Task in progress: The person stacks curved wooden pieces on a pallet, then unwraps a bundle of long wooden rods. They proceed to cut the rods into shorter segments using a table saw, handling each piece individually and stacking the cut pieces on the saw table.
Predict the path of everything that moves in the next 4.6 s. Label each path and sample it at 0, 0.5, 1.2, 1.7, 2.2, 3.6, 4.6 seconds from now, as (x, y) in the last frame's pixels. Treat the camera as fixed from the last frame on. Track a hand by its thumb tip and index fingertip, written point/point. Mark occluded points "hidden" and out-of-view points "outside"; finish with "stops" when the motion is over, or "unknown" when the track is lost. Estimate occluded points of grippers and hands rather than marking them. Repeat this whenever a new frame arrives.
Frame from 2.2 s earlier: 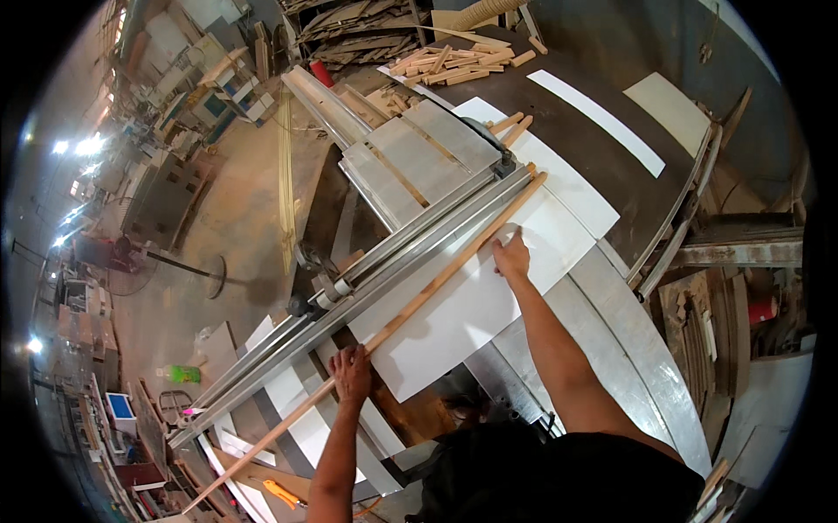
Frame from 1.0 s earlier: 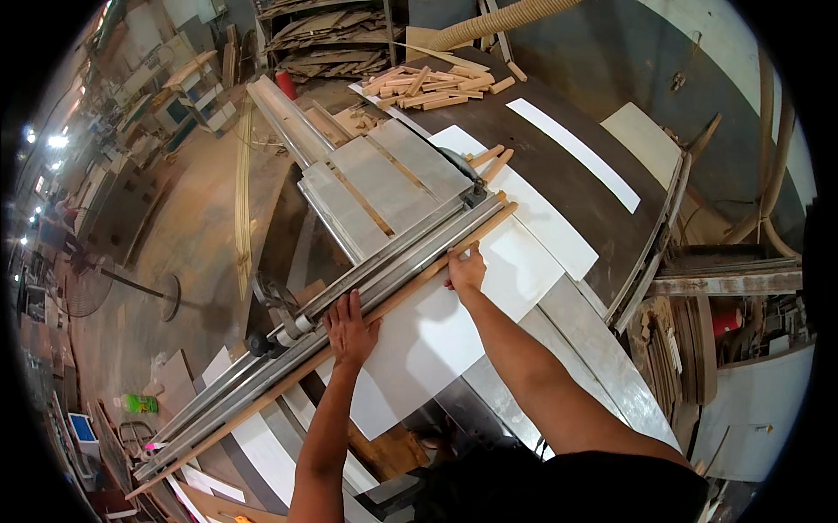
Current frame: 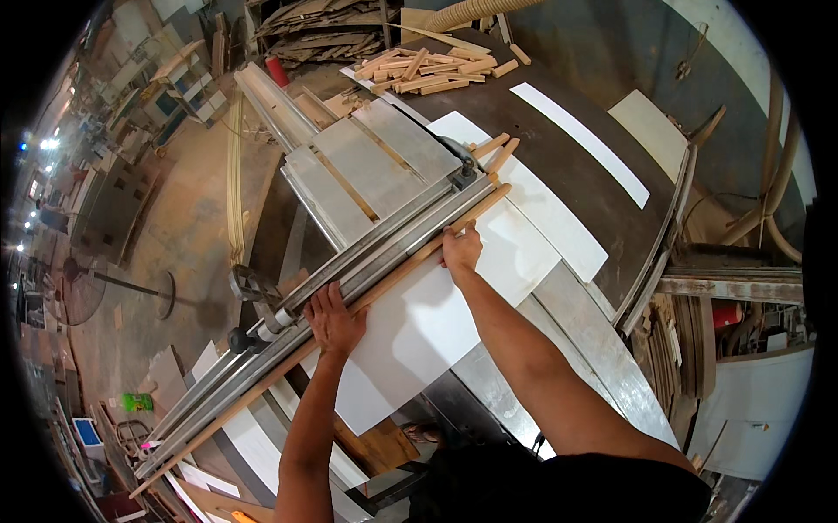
long wooden rod: (361, 303) (361, 300) (360, 298) (356, 299) (356, 298) (310, 433) (265, 485)
sliding saw table with metal fence: (356, 267) (354, 266) (354, 266) (349, 266) (344, 263) (317, 293) (317, 293)
left hand: (362, 309)/(335, 282) (361, 308)/(333, 279) (359, 308)/(332, 280) (358, 306)/(330, 280) (357, 302)/(331, 281) (394, 409)/(373, 395) (217, 478)/(238, 491)
right hand: (449, 228)/(465, 222) (446, 227)/(467, 220) (446, 224)/(461, 220) (441, 224)/(458, 218) (441, 222)/(454, 221) (518, 314)/(544, 292) (511, 345)/(527, 337)

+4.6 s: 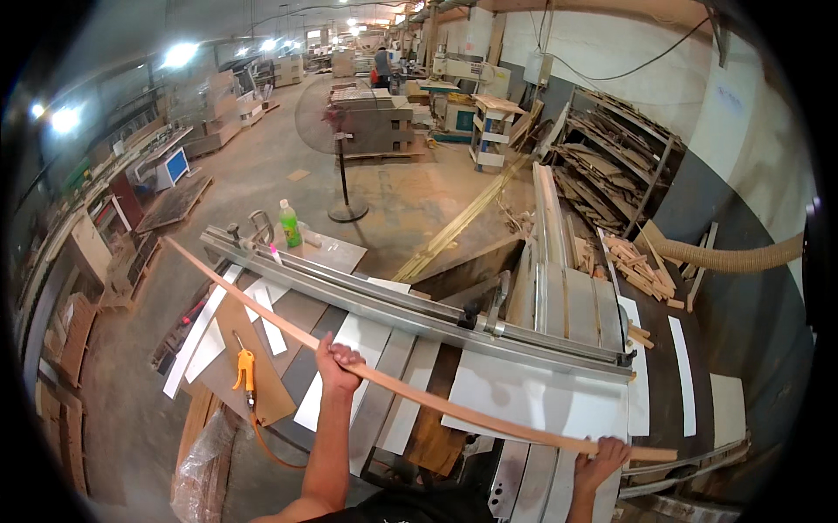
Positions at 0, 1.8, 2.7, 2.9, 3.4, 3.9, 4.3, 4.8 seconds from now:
long wooden rod: (373, 375) (632, 341) (580, 429) (596, 416) (611, 395) (610, 390) (602, 391) (594, 387)
metal flip stop: (499, 298) (499, 298) (499, 298) (499, 298) (494, 297) (473, 351) (488, 347) (488, 347)
left hand: (328, 332)/(329, 354) (357, 268)/(346, 254) (450, 420)/(441, 415) (527, 414)/(535, 406) (501, 307)/(485, 282) (470, 388)/(462, 370) (525, 410)/(527, 380) (549, 389)/(555, 355)
right hand: (589, 443)/(600, 444) (721, 343)/(708, 336) (572, 426)/(586, 435) (583, 414)/(595, 423) (598, 389)/(603, 397) (597, 384)/(596, 391) (590, 384)/(588, 391) (581, 385)/(578, 393)

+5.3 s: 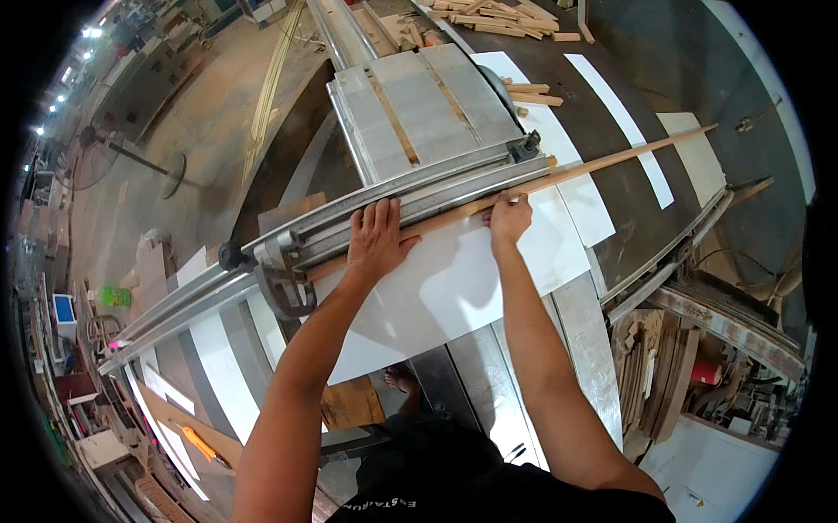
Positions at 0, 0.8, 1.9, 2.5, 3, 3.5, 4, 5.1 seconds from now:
long wooden rod: (529, 187) (540, 180) (546, 177) (545, 178) (620, 151) (633, 160) (639, 168) (557, 199)
short wooden rod segment: hidden hidden hidden hidden (469, 206) (468, 202) (469, 202) (446, 329)
sliding saw table with metal fence: (351, 228) (369, 213) (373, 209) (373, 209) (370, 210) (370, 204) (374, 202) (340, 232)
left hand: (418, 240)/(395, 199) (485, 210)/(467, 171) (477, 211)/(464, 170) (477, 211)/(464, 170) (475, 212)/(463, 171) (474, 208)/(458, 168) (479, 207)/(464, 168) (487, 342)/(496, 310)
right hand: (503, 192)/(508, 196) (541, 202)/(537, 198) (599, 168)/(598, 155) (598, 168)/(596, 157) (597, 167)/(596, 155) (609, 183)/(610, 168) (621, 198)/(621, 177) (506, 250)/(510, 223)

